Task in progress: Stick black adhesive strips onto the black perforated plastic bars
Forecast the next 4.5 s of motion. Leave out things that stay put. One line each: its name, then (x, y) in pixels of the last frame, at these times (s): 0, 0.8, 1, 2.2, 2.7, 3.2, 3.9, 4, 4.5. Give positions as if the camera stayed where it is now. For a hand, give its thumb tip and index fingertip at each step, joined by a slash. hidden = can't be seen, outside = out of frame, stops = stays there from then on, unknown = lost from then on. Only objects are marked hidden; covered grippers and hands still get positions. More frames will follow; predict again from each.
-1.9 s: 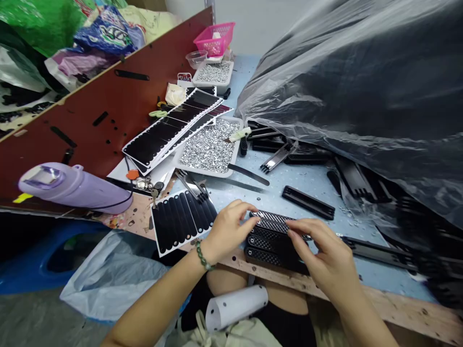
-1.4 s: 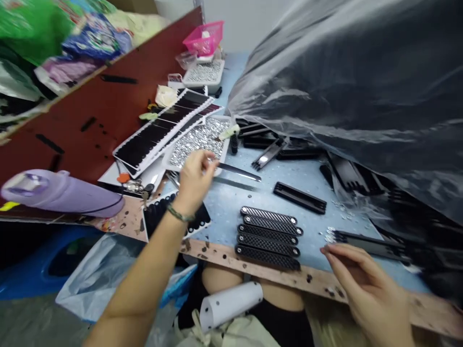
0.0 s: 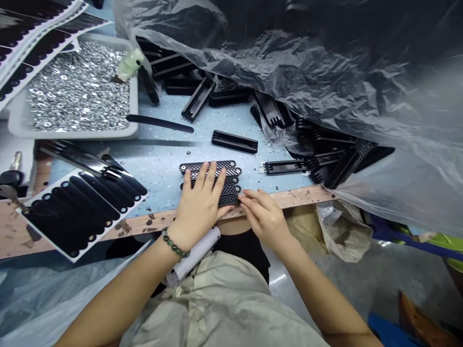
black perforated plastic bar: (208, 166) (199, 171) stops
black perforated plastic bar: (211, 181) (201, 188) stops
black perforated plastic bar: (213, 190) (203, 197) stops
black perforated plastic bar: (214, 200) (203, 211) (203, 211) (203, 211) (203, 211) (203, 211) (204, 206) (205, 206) (209, 206)
white backing sheet: (196, 254) (182, 261) (188, 271) (206, 252) (199, 240) (199, 240) (199, 240) (199, 240) (191, 242)
black adhesive strip: hidden hidden (190, 271) (232, 233) (201, 207) (197, 207) (208, 203) stops
black adhesive strip: hidden hidden (192, 299) (206, 274) hidden hidden hidden hidden hidden
right hand: (248, 207)/(239, 199) (213, 256)/(203, 249) (203, 283)/(198, 248) (238, 220)/(232, 218) (201, 212)/(193, 210) (194, 212)/(187, 210) (223, 200)/(221, 203) (223, 200)/(221, 202) (223, 202)/(231, 192)

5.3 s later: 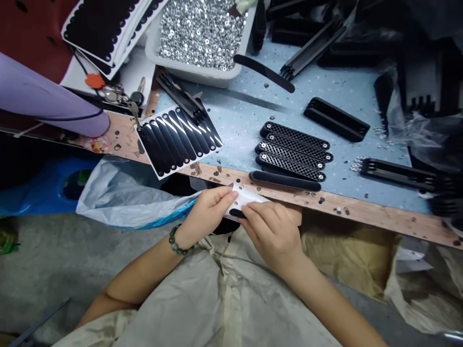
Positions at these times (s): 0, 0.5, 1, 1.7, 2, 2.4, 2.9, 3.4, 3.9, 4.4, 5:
white backing sheet: (245, 200) (245, 203) (241, 202) (242, 205) (242, 206) (241, 212) (255, 230) stops
black adhesive strip: (239, 213) (243, 216) (247, 219) (254, 222) (260, 222) (248, 217) (372, 215) (281, 197) (293, 157) (284, 157) (287, 163)
left hand: (239, 192)/(235, 207) (237, 196)/(239, 198) (241, 203)/(239, 179) (240, 189)/(236, 175) (245, 190)/(240, 176) (242, 184)/(238, 175) (217, 199)/(221, 185) (262, 198)/(258, 199) (254, 159)/(255, 150) (264, 159)/(265, 154) (265, 162)/(271, 162)
right hand: (245, 219)/(240, 210) (239, 223)/(238, 212) (244, 221)/(239, 212) (242, 224)/(243, 211) (249, 218)/(249, 215) (245, 221)/(240, 208) (384, 215)/(421, 204) (336, 208)/(378, 188) (299, 171)/(288, 162) (283, 167)/(274, 158) (310, 168)/(304, 170)

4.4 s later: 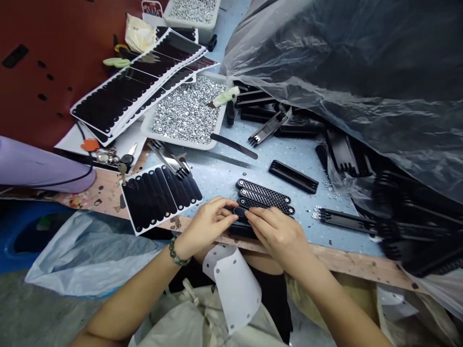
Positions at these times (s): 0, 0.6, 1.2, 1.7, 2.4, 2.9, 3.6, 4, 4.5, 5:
black perforated plastic bar: (253, 232) (253, 232) (253, 232) (260, 239) (262, 233) (257, 233) stops
white backing sheet: (234, 285) (234, 285) (234, 285) (234, 285) (234, 285) (226, 275) (219, 292) (235, 279) (235, 275) (238, 269)
black adhesive strip: (253, 230) (253, 230) (253, 230) (260, 237) (262, 230) (257, 231) stops
black adhesive strip: (253, 215) (256, 220) (263, 220) (263, 221) (266, 220) (258, 220) stops
left hand: (238, 215)/(239, 209) (239, 218)/(245, 216) (241, 216)/(245, 214) (229, 259)/(235, 235) (252, 242)/(260, 217) (214, 287)/(212, 280) (203, 295)/(216, 270) (212, 276)/(217, 264) (159, 184)/(165, 174) (195, 197)/(202, 185)
right hand: (255, 222)/(246, 214) (276, 224)/(272, 225) (284, 240)/(294, 239) (263, 288)/(257, 265) (280, 243)/(285, 233) (245, 285)/(246, 259) (261, 302)/(240, 280) (262, 296)/(250, 270) (264, 286)/(255, 267) (231, 133)/(231, 136)

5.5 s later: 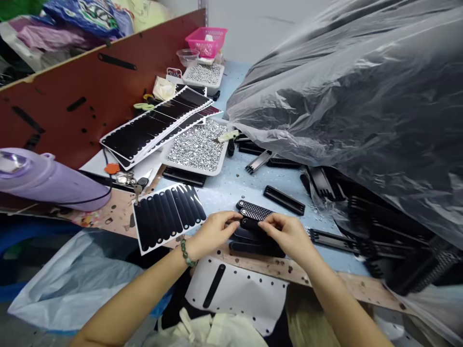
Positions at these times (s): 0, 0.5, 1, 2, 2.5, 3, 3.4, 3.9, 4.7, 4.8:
left hand: (239, 223)/(245, 218) (246, 223)/(247, 221) (248, 227)/(253, 219) (250, 227)/(253, 222) (247, 232)/(252, 222) (250, 226)/(253, 223) stops
right hand: (260, 222)/(264, 230) (258, 222)/(260, 229) (258, 224)/(261, 228) (256, 223)/(260, 231) (259, 223)/(262, 231) (257, 222)/(259, 229) (258, 224)/(260, 230) (257, 224)/(260, 229) (276, 228)/(281, 232) (277, 228)/(284, 230)

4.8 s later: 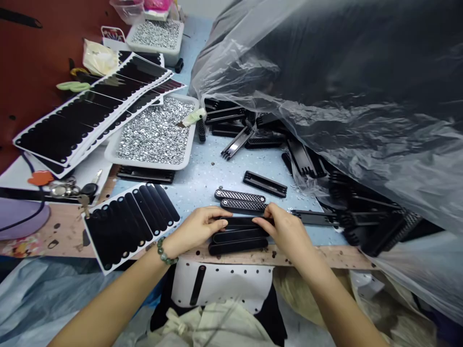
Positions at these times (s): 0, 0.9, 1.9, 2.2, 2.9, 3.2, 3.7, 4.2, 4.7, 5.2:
sheet of black adhesive strips: hidden (134, 217) (163, 238) (171, 245) (157, 295) (211, 295) (225, 316) (237, 324) (233, 308) (230, 345)
left hand: (229, 222)/(234, 217) (157, 226)/(145, 201) unknown
right hand: (257, 218)/(265, 218) (263, 254)/(259, 244) (285, 236)/(285, 227) (266, 220)/(269, 215) (279, 221)/(294, 215) (215, 276)/(203, 261) (234, 268)/(221, 257) (242, 271)/(231, 267) (243, 279)/(238, 264) (241, 293)/(235, 282)

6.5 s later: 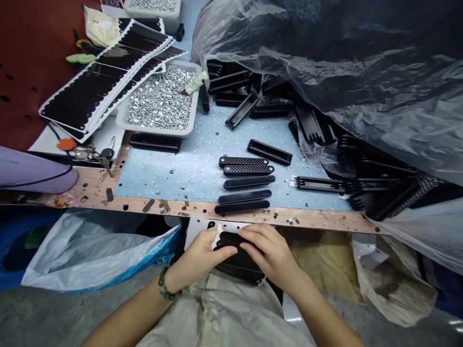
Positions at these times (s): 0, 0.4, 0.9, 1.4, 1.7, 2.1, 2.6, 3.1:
sheet of black adhesive strips: (239, 256) (238, 260) (232, 244) (235, 252) (241, 257) (239, 250) stops
black adhesive strip: (235, 237) (235, 238) (234, 231) (234, 235) (238, 240) (239, 238) (235, 257) (251, 241)
left hand: (236, 247)/(238, 238) (236, 245)/(238, 244) (222, 236)/(224, 226) (223, 230)/(221, 230) (231, 235)/(228, 235) (226, 235)/(224, 234) (229, 236)/(228, 220) (233, 235)/(228, 229)
right hand: (245, 244)/(239, 234) (246, 246)/(235, 238) (260, 242)/(256, 231) (266, 246)/(258, 235) (264, 252)/(259, 245) (270, 242)/(270, 245) (263, 288)/(264, 293) (284, 239)/(281, 244)

